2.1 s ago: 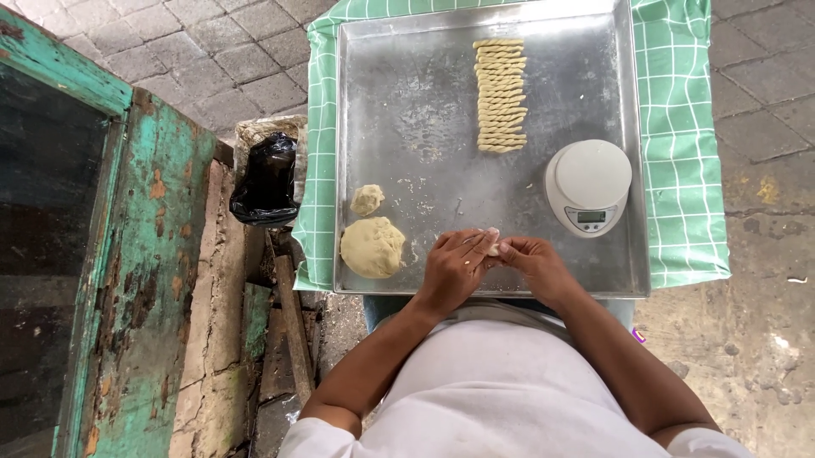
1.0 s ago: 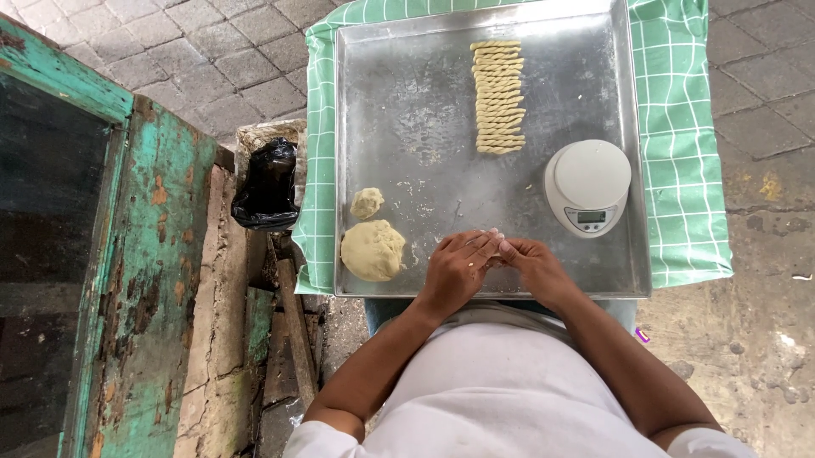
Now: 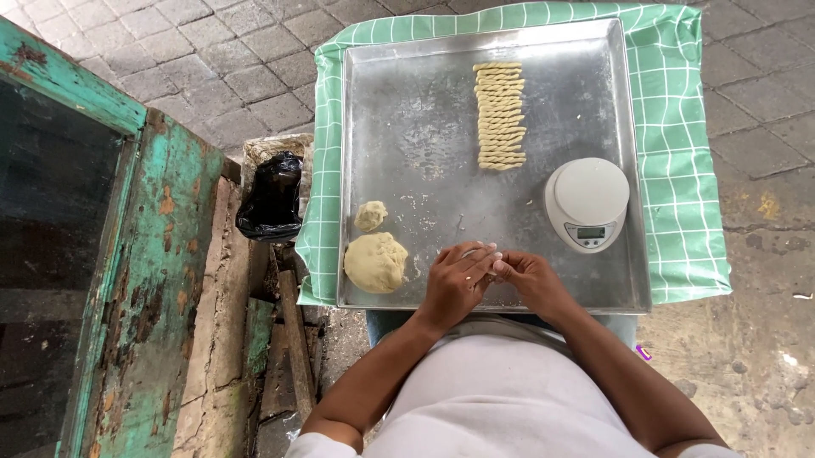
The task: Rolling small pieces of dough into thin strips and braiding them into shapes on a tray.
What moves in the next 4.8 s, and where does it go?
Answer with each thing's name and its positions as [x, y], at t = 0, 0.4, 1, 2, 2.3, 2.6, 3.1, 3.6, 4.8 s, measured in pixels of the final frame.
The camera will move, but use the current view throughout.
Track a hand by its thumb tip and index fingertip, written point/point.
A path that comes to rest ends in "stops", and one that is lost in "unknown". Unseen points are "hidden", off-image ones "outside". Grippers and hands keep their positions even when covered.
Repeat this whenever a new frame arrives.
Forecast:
left hand: [498, 270]/[500, 256] [503, 273]/[502, 252] [497, 267]/[498, 252] [493, 269]/[498, 253] [498, 271]/[503, 252] [498, 271]/[501, 255] [498, 271]/[498, 256] [498, 270]/[500, 257] [365, 146]/[341, 122]
right hand: [491, 255]/[487, 275] [500, 248]/[490, 275] [491, 258]/[480, 266] [490, 256]/[479, 272] [493, 264]/[486, 272] [495, 255]/[481, 274] [492, 263]/[485, 270] [508, 251]/[484, 269] [453, 248]/[460, 206]

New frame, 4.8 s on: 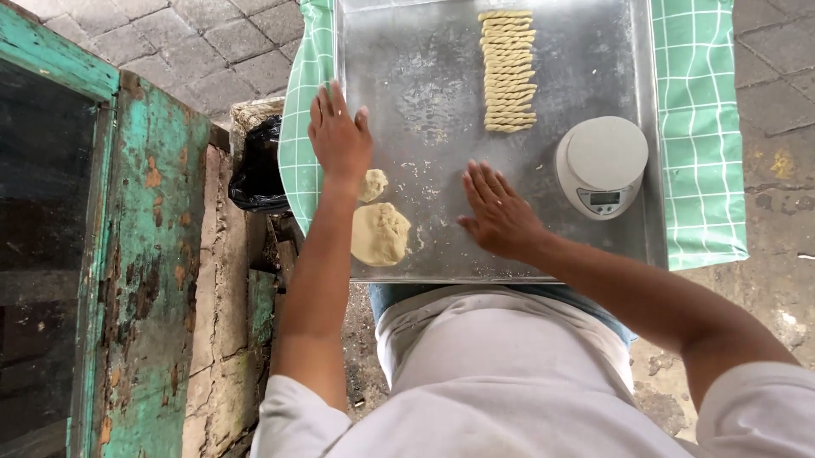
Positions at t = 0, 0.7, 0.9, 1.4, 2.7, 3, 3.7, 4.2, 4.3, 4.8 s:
right hand: [458, 219]/[465, 174] [427, 199]/[438, 150] [449, 241]/[456, 186] [390, 152]/[402, 103] [407, 201]/[411, 147] [414, 221]/[421, 167] [423, 236]/[421, 183] [413, 229]/[409, 176] [420, 234]/[414, 186] [444, 123]/[442, 90]

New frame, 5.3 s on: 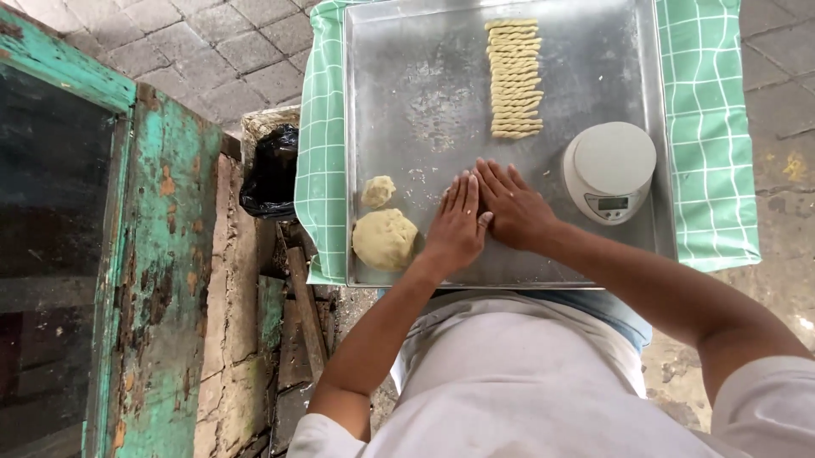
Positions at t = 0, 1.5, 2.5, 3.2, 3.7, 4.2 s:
small piece of pale dough: hidden [476, 186] [480, 206] [485, 207] [486, 212] [489, 223]
left hand: [492, 213]/[474, 177] [473, 227]/[467, 192] [473, 246]/[474, 207] [476, 244]/[474, 209] [480, 251]/[475, 219] [482, 257]/[481, 223]
right hand: [485, 217]/[472, 175] [483, 234]/[486, 188] [482, 241]/[485, 204] [492, 237]/[494, 206] [497, 247]/[500, 215] [494, 254]/[492, 223]

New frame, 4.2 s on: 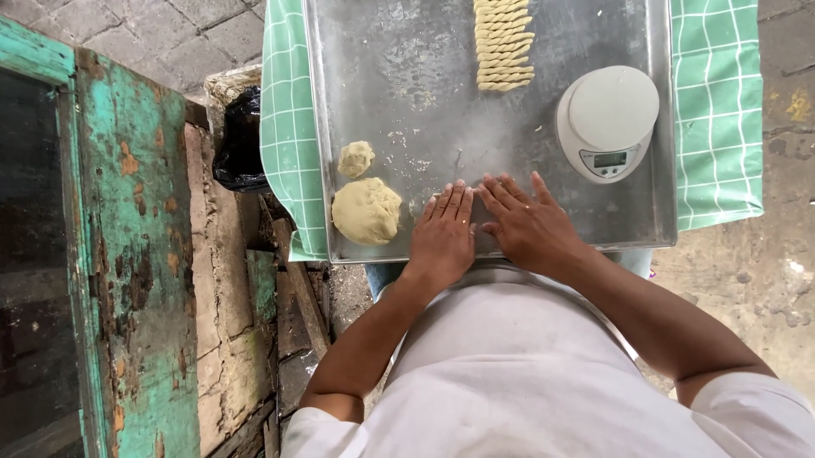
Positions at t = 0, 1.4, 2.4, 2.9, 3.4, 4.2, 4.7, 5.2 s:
left hand: [470, 228]/[468, 191] [470, 238]/[467, 198] [471, 231]/[466, 195] [472, 227]/[466, 192] [474, 228]/[465, 194] [481, 230]/[468, 196] [489, 236]/[477, 199] [492, 233]/[479, 201]
right hand: [483, 224]/[480, 191] [480, 224]/[473, 195] [484, 225]/[482, 193] [481, 221]/[483, 188] [482, 224]/[486, 192] [487, 232]/[496, 195] [494, 236]/[501, 197] [496, 235]/[503, 199]

